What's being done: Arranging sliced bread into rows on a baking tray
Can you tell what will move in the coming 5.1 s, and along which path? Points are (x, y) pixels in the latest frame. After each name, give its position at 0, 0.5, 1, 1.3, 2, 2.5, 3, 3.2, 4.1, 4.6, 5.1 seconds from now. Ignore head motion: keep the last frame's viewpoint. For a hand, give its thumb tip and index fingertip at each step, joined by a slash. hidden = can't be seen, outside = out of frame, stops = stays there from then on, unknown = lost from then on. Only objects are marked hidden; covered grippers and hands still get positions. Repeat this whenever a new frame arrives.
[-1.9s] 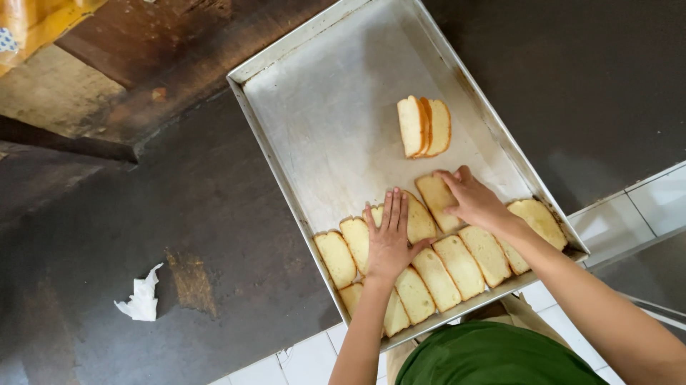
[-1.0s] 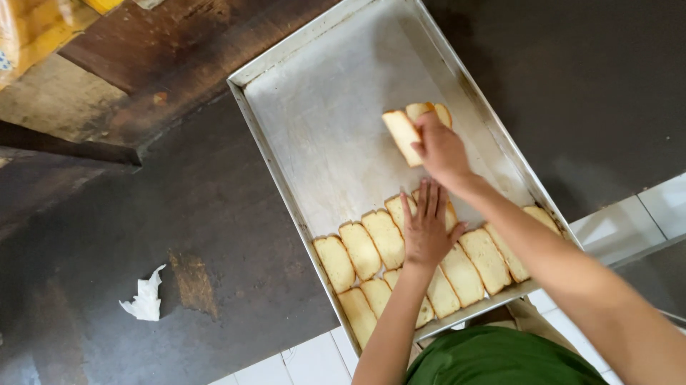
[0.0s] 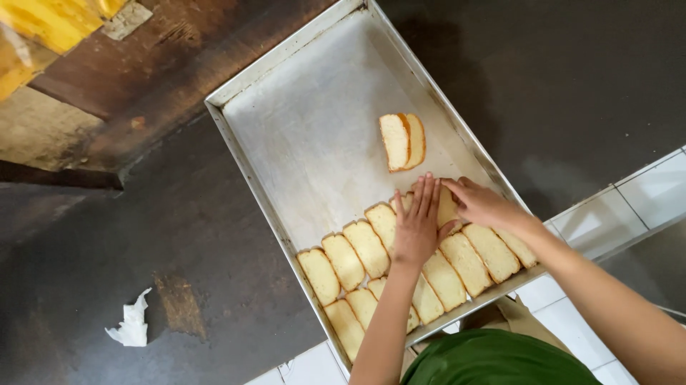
large rectangular metal baking tray: (376, 184) (376, 184) (376, 184) (376, 184) (376, 184) (376, 184) (376, 184) (376, 184) (382, 209) (408, 202) (403, 198)
bread slice with golden crust: (443, 205) (372, 288) stops
bread slice with golden crust: (394, 141) (426, 145) (468, 188) (458, 190) (463, 189) (463, 190) (415, 271) (397, 303) stops
bread slice with rounded golden crust: (414, 141) (414, 141) (414, 141) (414, 141) (414, 141) (414, 141) (407, 143) (409, 151) (444, 194) (449, 273) (490, 227)
left hand: (458, 225)/(433, 183) (454, 224)/(433, 185) (457, 222)/(434, 183) (458, 221)/(434, 181) (468, 216)/(455, 177) (467, 214)/(457, 177) (469, 215)/(456, 188) (467, 230)/(450, 199) (386, 356)/(372, 361) (285, 325)/(273, 318) (355, 340)/(321, 313)
right hand: (455, 209)/(438, 179) (433, 162)/(443, 132) (480, 196)/(473, 171) (474, 197)/(458, 170) (468, 211)/(467, 182) (470, 200)/(470, 176) (398, 142)/(399, 111) (404, 141)/(406, 120) (453, 177)/(461, 168) (475, 277)/(483, 273) (495, 205)/(502, 191)

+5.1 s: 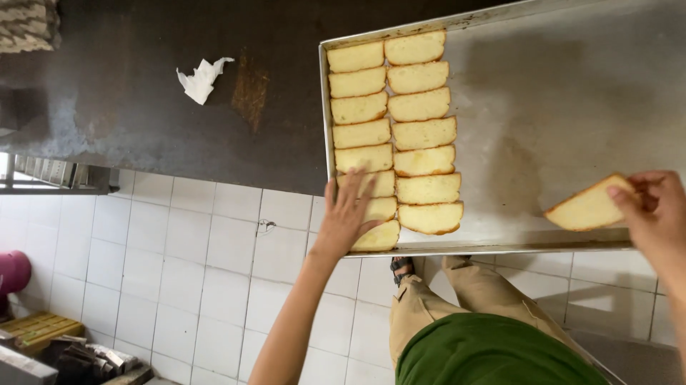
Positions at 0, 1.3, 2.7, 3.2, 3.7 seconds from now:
bread slice with rounded golden crust: (592, 205) (571, 187) (562, 193) (448, 241) (442, 238)
left hand: (381, 219)/(373, 176) (362, 259)/(347, 231) (442, 221)/(458, 188) (443, 217)/(465, 202) (442, 215)/(465, 200)
right hand: (610, 192)/(629, 185) (392, 248)/(393, 247) (565, 188)/(594, 172) (459, 230)/(459, 224) (451, 231)/(458, 220)

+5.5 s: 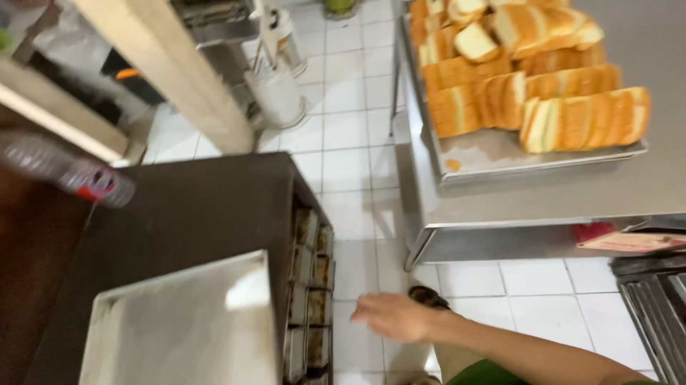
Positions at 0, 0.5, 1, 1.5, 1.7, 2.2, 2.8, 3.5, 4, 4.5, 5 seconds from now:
narrow bread slice with golden crust: (539, 126) (539, 126) (558, 118) (386, 243) (326, 341) outside outside outside outside outside outside
right hand: (377, 318)/(354, 321) (551, 116)/(544, 103) (566, 110)/(561, 98) (406, 204)/(395, 219) (328, 305)/(319, 310) outside outside outside outside outside outside

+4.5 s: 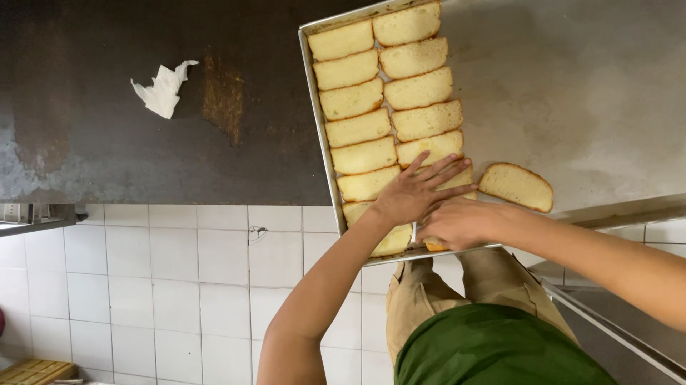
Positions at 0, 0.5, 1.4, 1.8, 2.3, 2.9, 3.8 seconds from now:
narrow bread slice with golden crust: (442, 241) (454, 231) (447, 230) stops
left hand: (444, 202)/(473, 189) (445, 202)/(473, 188) (447, 198)/(470, 185) (449, 205)/(469, 186) (437, 235)/(461, 209) (439, 241)/(458, 204) (417, 168)/(411, 131)
right hand: (434, 239)/(420, 243) (435, 236)/(423, 236) (469, 237)/(478, 209) (465, 235)/(475, 207) (462, 235)/(473, 205) (454, 240)/(468, 208) (459, 170)/(471, 152)

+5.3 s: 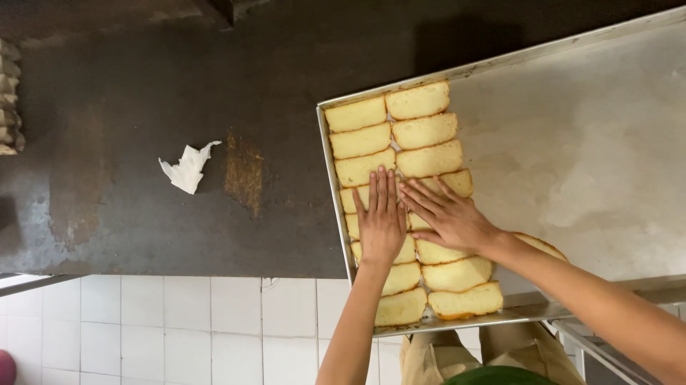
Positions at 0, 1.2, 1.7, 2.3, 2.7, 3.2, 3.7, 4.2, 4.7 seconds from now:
narrow bread slice with golden crust: (465, 301) (465, 301) (465, 301) (465, 301) (462, 296) (458, 294) (461, 297) (459, 296) (450, 297)
left hand: (402, 204)/(392, 173) (434, 244)/(428, 199) (440, 256)/(437, 208) (440, 290)/(438, 228) (443, 312)/(427, 296) (435, 307)/(427, 288) (459, 303)/(474, 264) (463, 312)/(487, 282) (446, 315)/(463, 279)
right hand: (412, 223)/(401, 186) (441, 249)/(425, 200) (443, 290)/(425, 243) (461, 276)/(456, 242) (482, 294)/(495, 276) (478, 298)/(492, 278) (484, 291)/(490, 277) (486, 304)/(485, 297) (459, 310)/(461, 293)

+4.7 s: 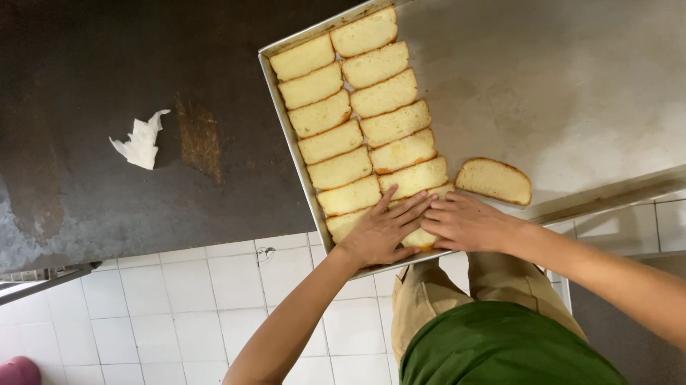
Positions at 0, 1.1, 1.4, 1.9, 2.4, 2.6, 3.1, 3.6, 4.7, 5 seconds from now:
bread slice with rounded golden crust: (493, 181) (493, 181) (493, 181) (493, 181) (493, 181) (493, 181) (490, 184) (521, 213) hidden hidden
left hand: (421, 252)/(434, 215) (437, 249)/(447, 201) (436, 239)/(445, 197) (400, 194)/(388, 157) (363, 108)/(343, 74) (368, 109)/(352, 76) (378, 133)/(366, 98) (453, 207)/(455, 169) unknown
right hand: (434, 246)/(435, 230) (464, 228)/(461, 216) (460, 220)/(458, 215) (409, 172)/(414, 127) (381, 97)/(400, 51) (367, 73)/(374, 26) (483, 172)/(493, 146) (511, 205)/(505, 184) outside outside

